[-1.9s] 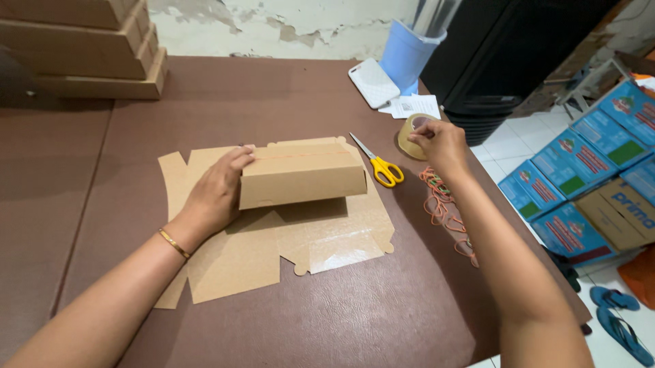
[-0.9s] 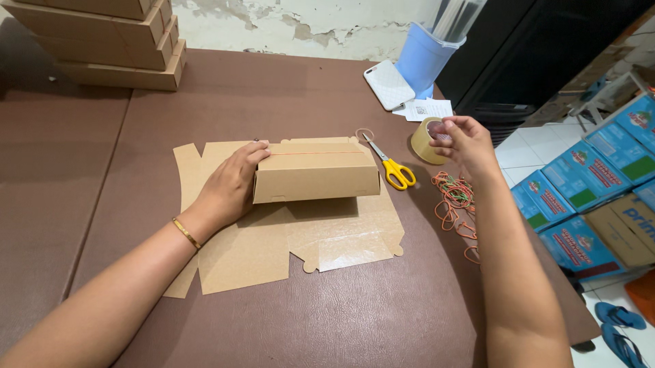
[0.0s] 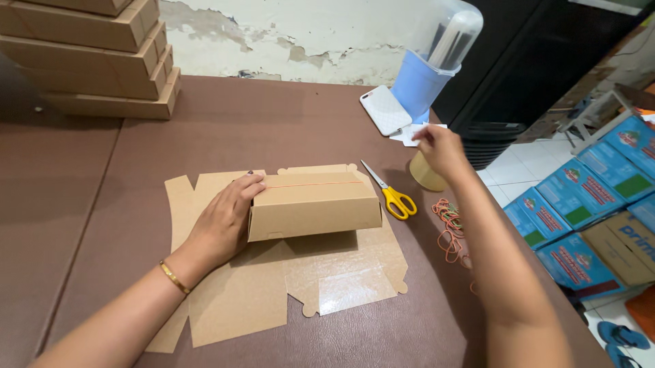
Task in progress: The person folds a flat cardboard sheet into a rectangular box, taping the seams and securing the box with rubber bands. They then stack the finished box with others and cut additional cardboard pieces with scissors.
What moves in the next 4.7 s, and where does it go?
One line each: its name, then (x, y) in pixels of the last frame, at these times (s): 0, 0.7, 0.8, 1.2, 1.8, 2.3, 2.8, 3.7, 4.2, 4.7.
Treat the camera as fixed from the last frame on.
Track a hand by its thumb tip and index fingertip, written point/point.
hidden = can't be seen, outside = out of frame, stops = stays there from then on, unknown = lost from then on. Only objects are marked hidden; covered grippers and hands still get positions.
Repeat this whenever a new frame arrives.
folded cardboard box: (314, 205) (312, 209) (312, 209) (316, 209) (315, 175) (330, 190) (333, 208) (325, 200) (326, 200) (328, 195)
roll of packing tape: (430, 170) (499, 144) (481, 148) (446, 164) (454, 187) stops
thin tan rubber band: hidden hidden hidden hidden (457, 153) (407, 192) (331, 215) (307, 179) (279, 186) (277, 175)
left hand: (247, 213)/(261, 185) (245, 215)/(262, 184) (247, 216)/(263, 186) (250, 217)/(264, 187) (280, 200)/(282, 151) (309, 203)/(312, 157) (322, 222)/(323, 177) (266, 194)/(296, 164) (274, 186)/(295, 163) (274, 172)/(282, 166)
right hand: (421, 144)/(417, 139) (497, 147)/(506, 146) (479, 156)/(492, 153) (440, 178)/(446, 169) (462, 136)/(456, 130) (395, 205)/(409, 156) (333, 237)/(333, 162) (342, 231)/(347, 175) (345, 226)/(358, 177) (373, 193)/(368, 160)

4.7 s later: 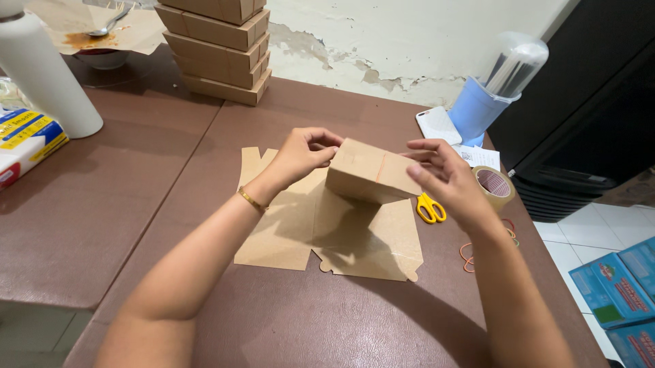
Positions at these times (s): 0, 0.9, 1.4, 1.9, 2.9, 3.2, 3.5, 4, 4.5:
folded cardboard box: (372, 172) (362, 179) (346, 187) (360, 169) (362, 134) (360, 133) (353, 128) (337, 120) (312, 99)
thin tan rubber band: (336, 150) (373, 148) (370, 154) (389, 152) (393, 133) (390, 133) (383, 130) (367, 123) (345, 104)
left hand: (333, 149)/(340, 146) (349, 146)/(352, 140) (339, 146)/(353, 164) (300, 107)/(322, 123) (319, 132)/(324, 132) (317, 131)/(318, 133) (309, 126)/(309, 128) (295, 114)/(281, 111) (267, 91)/(258, 90)
right hand: (409, 170)/(411, 147) (436, 144)/(421, 136) (426, 148)/(407, 141) (427, 148)/(411, 150) (427, 142)/(385, 150) (425, 145)/(390, 152) (421, 149)/(412, 138) (391, 162)/(399, 134) (372, 127)/(368, 122)

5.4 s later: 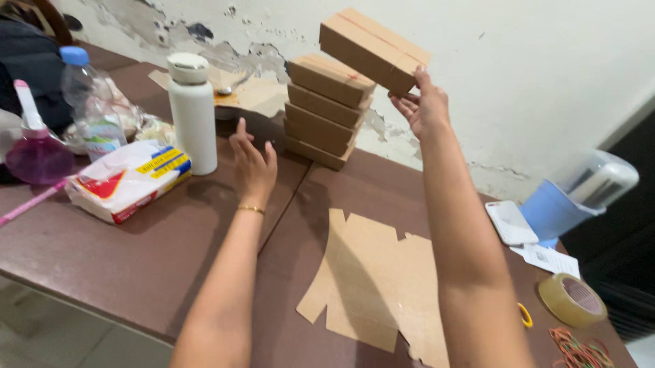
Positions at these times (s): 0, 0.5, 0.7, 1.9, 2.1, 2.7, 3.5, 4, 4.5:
folded cardboard box: (374, 51) (343, 42) (338, 51) (328, 81) hidden hidden hidden hidden hidden
yellow-handled scissors: (523, 313) (523, 313) (523, 313) (523, 313) (523, 313) (523, 313) (498, 293) (492, 298) (502, 303)
thin tan rubber band: (401, 55) (365, 47) (359, 56) hidden hidden hidden hidden hidden hidden
left hand: (268, 146)/(241, 122) (277, 154)/(268, 121) (278, 156)/(271, 123) (320, 190)/(338, 162) (347, 221)/(360, 188) (450, 330)/(447, 290) stops
right hand: (421, 68)/(409, 79) (381, 45)/(375, 61) (379, 47)/(374, 64) (424, 233)/(421, 211) (463, 289)/(459, 268) (486, 316)/(495, 292) (486, 313)/(490, 289) (486, 313)/(493, 289) (484, 315)/(508, 288)

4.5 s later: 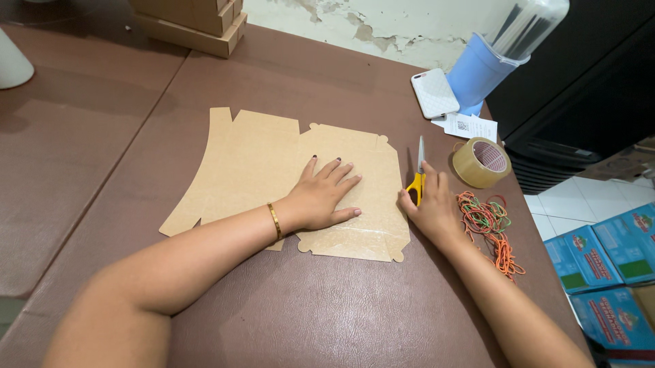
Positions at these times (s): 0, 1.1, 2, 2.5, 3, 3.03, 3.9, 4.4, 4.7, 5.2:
yellow-handled scissors: (419, 179) (432, 182) (399, 199) stops
left hand: (357, 213)/(357, 176) (357, 214)/(359, 177) (359, 212)/(356, 179) (371, 216)/(373, 181) (451, 237)/(472, 222) (457, 240)/(479, 225) (471, 250)/(492, 235) (392, 228)/(398, 201) (375, 231)/(380, 180) (380, 235)/(384, 184)
right hand: (401, 193)/(426, 162) (423, 185)/(429, 178) (428, 184)/(429, 185) (460, 182)/(470, 178) outside outside (570, 297)/(580, 273) (459, 241)/(453, 225) (418, 191)/(415, 187) (421, 181)/(412, 184)

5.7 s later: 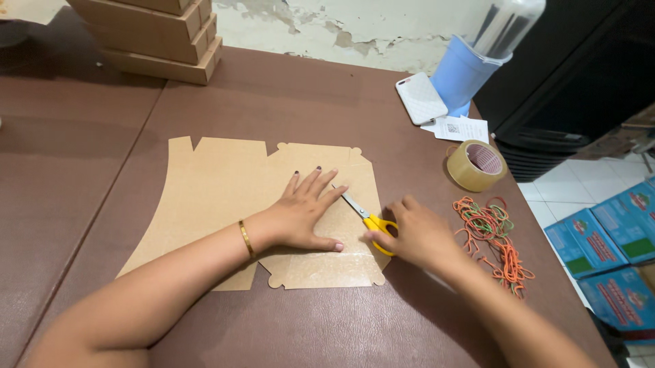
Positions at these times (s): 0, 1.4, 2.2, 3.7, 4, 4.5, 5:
yellow-handled scissors: (372, 223) (386, 195) (413, 185) (402, 189) (408, 186) stops
left hand: (340, 250)/(345, 186) (357, 297)/(352, 246) (361, 262)/(355, 247) (342, 226)/(349, 195) stops
right hand: (371, 235)/(389, 216) (386, 202)/(390, 192) (400, 192)/(401, 189) (393, 198)/(388, 199) (397, 194)/(389, 192) (399, 193)/(395, 192) (400, 192)/(394, 191)

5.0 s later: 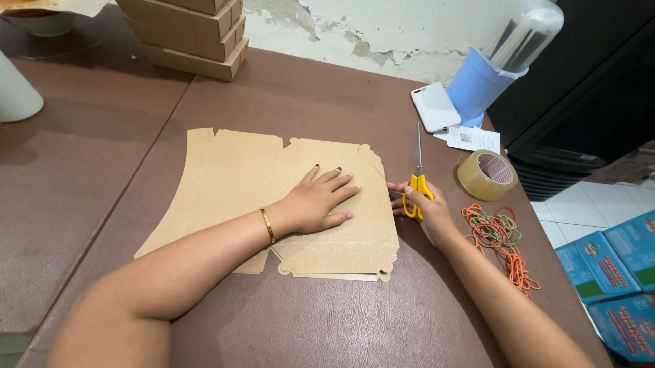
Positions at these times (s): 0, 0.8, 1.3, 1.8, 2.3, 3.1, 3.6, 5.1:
yellow-handled scissors: (418, 182) (417, 183) (420, 182) (417, 184) (414, 185) (404, 187) (416, 182) (364, 214)
left hand: (349, 218)/(356, 188) (349, 217)/(362, 192) (348, 218)/(359, 192) (349, 217)/(359, 190) (349, 217)/(360, 191) (350, 217)/(361, 192) (351, 218)/(361, 192) (347, 217)/(348, 166)
right hand: (408, 189)/(403, 188) (410, 189)/(400, 187) (412, 187)/(401, 185) (408, 190)/(398, 186) (405, 192)/(395, 188) (397, 194)/(385, 190) (406, 188)/(398, 183) (361, 223)/(352, 197)

